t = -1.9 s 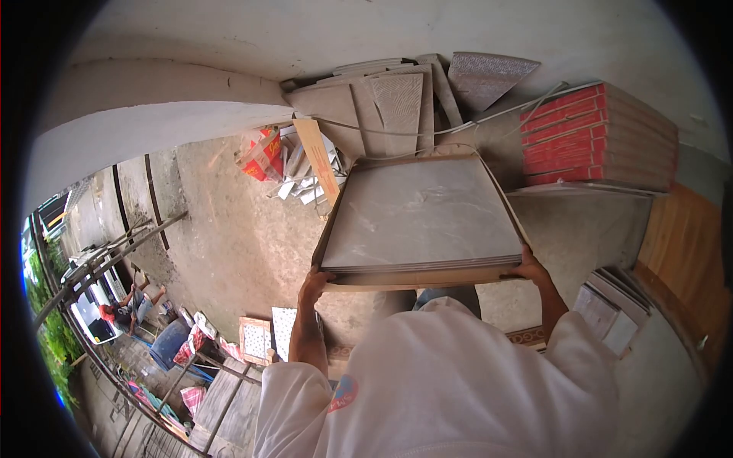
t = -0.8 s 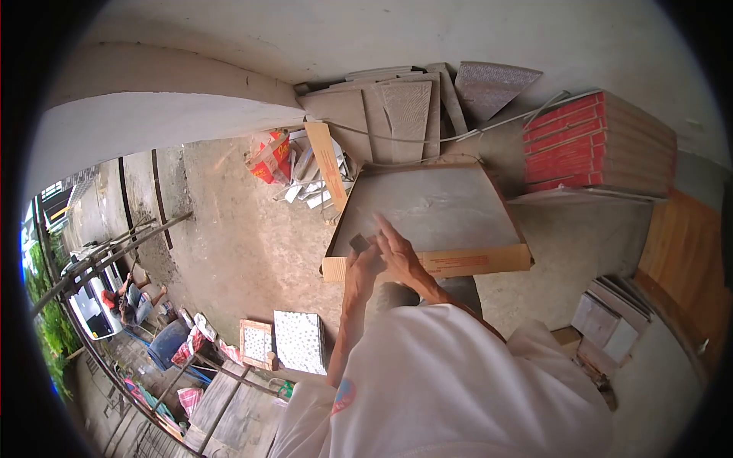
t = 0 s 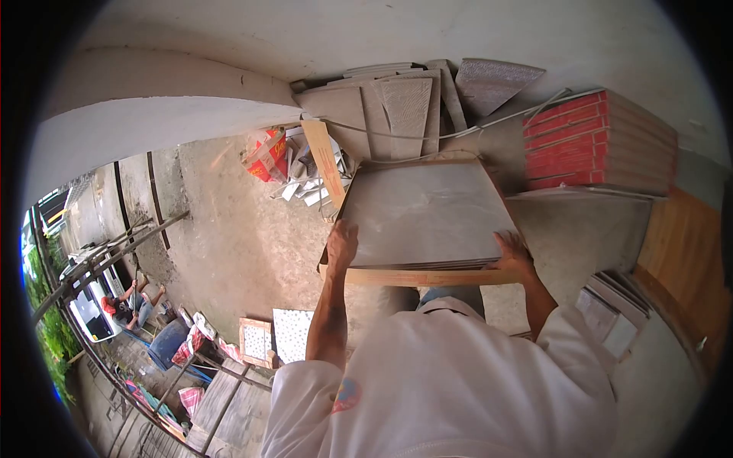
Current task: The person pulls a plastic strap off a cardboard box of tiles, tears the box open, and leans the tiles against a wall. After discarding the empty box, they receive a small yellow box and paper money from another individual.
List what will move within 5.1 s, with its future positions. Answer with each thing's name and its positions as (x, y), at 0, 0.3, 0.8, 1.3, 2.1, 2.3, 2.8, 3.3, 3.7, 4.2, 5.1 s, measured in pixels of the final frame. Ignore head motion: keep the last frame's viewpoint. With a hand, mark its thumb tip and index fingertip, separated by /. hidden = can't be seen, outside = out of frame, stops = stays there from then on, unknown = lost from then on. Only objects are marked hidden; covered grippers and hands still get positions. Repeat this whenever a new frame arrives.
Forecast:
stack of large grey tiles: (424, 214) (422, 217) (426, 216) (427, 216) (425, 196) (429, 190) (425, 178) (422, 158) (422, 138) (422, 126) (419, 122)
brown cardboard tile box: (424, 276) (423, 278) (425, 287) (426, 284) (426, 250) (431, 242) (430, 222) (425, 198) (426, 177) (428, 164) (427, 156)
left hand: (355, 225)/(346, 219) (357, 258)/(337, 248) (347, 264)/(329, 255) (347, 258)/(327, 249) (330, 219)/(314, 218) (327, 209)/(314, 208) (317, 179)/(314, 181) (311, 146)/(309, 149) (309, 125)/(305, 127) (315, 115)/(313, 112) (316, 112)/(312, 103)
right hand: (490, 270)/(499, 231) (498, 264)/(517, 232) (505, 268)/(528, 248) (506, 264)/(532, 242) (517, 228)/(535, 204) (519, 217)/(535, 193) (517, 188)/(538, 167) (521, 158)/(536, 131) (521, 138)/(531, 109) (519, 126)/(527, 95) (519, 121)/(525, 89)

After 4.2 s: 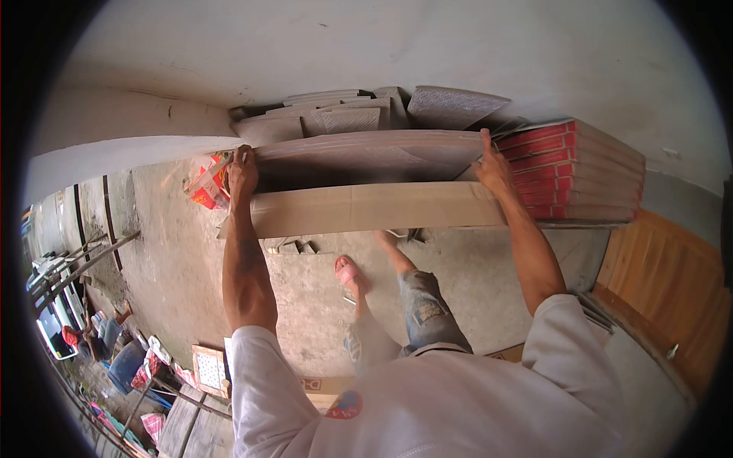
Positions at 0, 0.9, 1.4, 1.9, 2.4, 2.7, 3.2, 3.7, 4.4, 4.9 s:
brown cardboard tile box: (369, 208) (368, 201) (362, 216) (362, 237) (365, 268) (369, 289) (372, 302) (388, 291) (375, 298) (364, 301)
left hand: (250, 149)/(249, 145) (252, 146)/(248, 135) (260, 161)/(248, 137) (253, 191)/(248, 200) (263, 263)/(263, 276) (285, 311)/(287, 318) (293, 323)/(295, 316) (289, 304)/(283, 298) (295, 327)/(296, 321) (284, 318)/(285, 313)
right hand: (475, 163)/(487, 128) (475, 157)/(485, 121) (480, 181)/(495, 148) (486, 244)/(512, 236) (468, 283)/(472, 280) (455, 308)/(473, 305) (458, 307)/(467, 299) (469, 289)/(471, 281) (469, 280)/(474, 271) (463, 286)/(471, 278)

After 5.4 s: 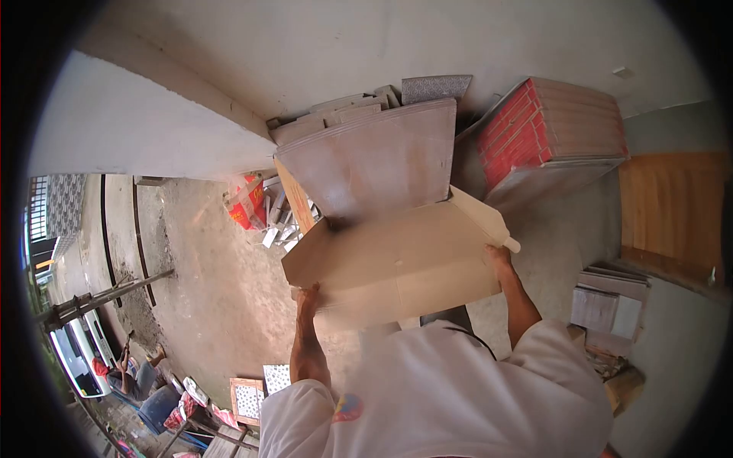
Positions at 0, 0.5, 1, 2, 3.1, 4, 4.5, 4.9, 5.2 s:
brown cardboard tile box: (396, 261) (410, 235) (408, 238) (418, 238) (422, 233) (421, 250) (416, 251) (416, 252) (416, 242)
left hand: (317, 283)/(316, 284) (315, 250)/(315, 259) (315, 252)/(314, 263) (328, 262)/(330, 272) (328, 259)/(330, 270) (349, 293)/(352, 305) (352, 295)/(354, 303) (358, 302)/(360, 312) (350, 285)/(352, 298)
right hand: (485, 247)/(490, 244) (492, 227)/(492, 225) (493, 231)/(494, 231) (502, 222)/(503, 223) (504, 212)/(505, 212) (457, 132)/(460, 113) (402, 124)/(398, 105) stops

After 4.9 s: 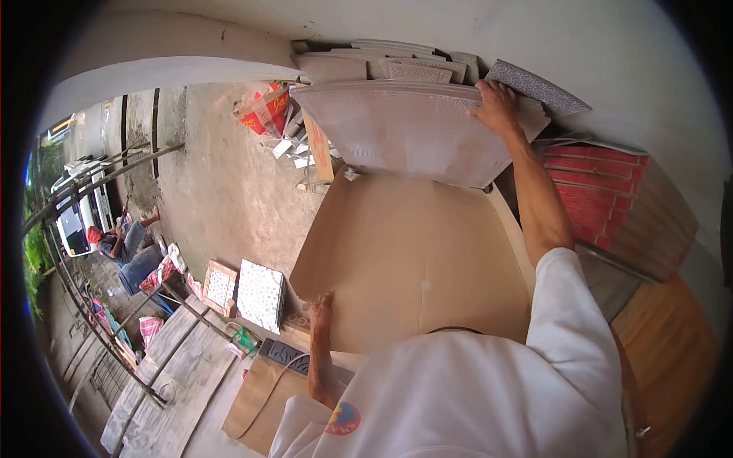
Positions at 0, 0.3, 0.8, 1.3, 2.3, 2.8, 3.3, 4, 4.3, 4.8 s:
brown cardboard tile box: (412, 261) (413, 254) (412, 250) (414, 243) (410, 238) (418, 233) (402, 207) (352, 247) (374, 294) (415, 353)
left hand: (328, 292)/(329, 295) (324, 278)/(324, 286) (325, 279)/(328, 282) (352, 257)/(350, 253) (343, 292)/(330, 292) (318, 260)/(320, 266) (274, 231)/(279, 239) (245, 314)/(249, 303) (318, 372)/(318, 360) (424, 443)/(425, 435)
right hand: (469, 114)/(478, 87) (472, 113)/(479, 84) (512, 302)/(532, 293) (509, 303)/(525, 303) (512, 302)/(529, 308) (501, 284)/(498, 282) (424, 298)/(426, 292) (394, 386)/(398, 378) (378, 416)/(379, 408) (358, 440)/(360, 434)

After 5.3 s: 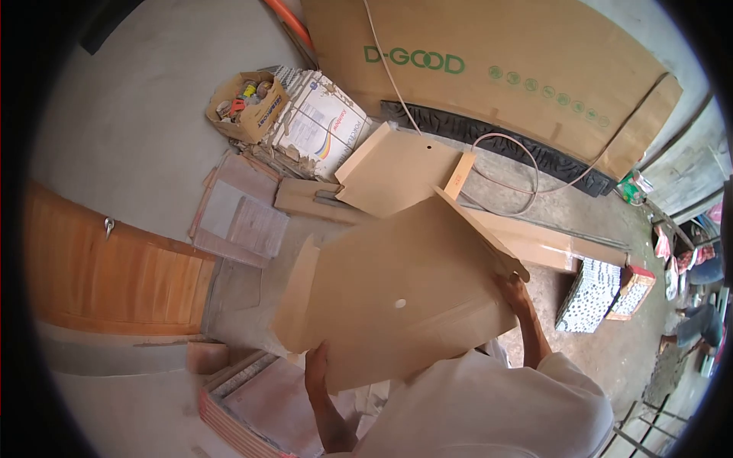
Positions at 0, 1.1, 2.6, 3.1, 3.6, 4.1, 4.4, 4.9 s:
brown cardboard tile box: (401, 295) (391, 151) (443, 164) (443, 164) (443, 164) (443, 164) (443, 164) hidden
left hand: (324, 341)/(329, 342) (314, 168)/(310, 173) (311, 305)/(311, 301) (359, 323)/(359, 318) (400, 341)/(400, 336) (418, 385)/(420, 378) (427, 373)/(430, 368) (467, 389)/(466, 385)
right hand: (495, 272)/(495, 270) (444, 193)/(456, 205) (102, 338)/(103, 344) (85, 342)/(95, 355) outside outside (331, 397)/(332, 395) (382, 435)/(382, 433)

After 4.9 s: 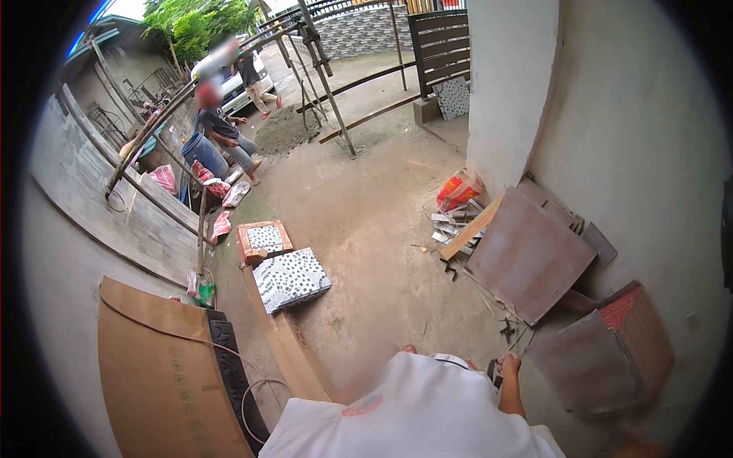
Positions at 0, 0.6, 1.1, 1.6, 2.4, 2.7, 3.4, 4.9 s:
left hand: (403, 349)/(403, 350) (365, 346)/(366, 347) (348, 365)/(348, 365) (349, 337)/(351, 339) (369, 352)/(374, 342) (403, 351)/(407, 348) (404, 350)/(405, 339) (426, 339)/(406, 316)
right hand: (501, 350)/(502, 350) (234, 324)/(249, 311) (196, 292)/(204, 283) (234, 251)/(219, 232) (450, 344)/(454, 340) (450, 352)/(451, 349) (444, 352)/(443, 355) (412, 335)/(418, 328)

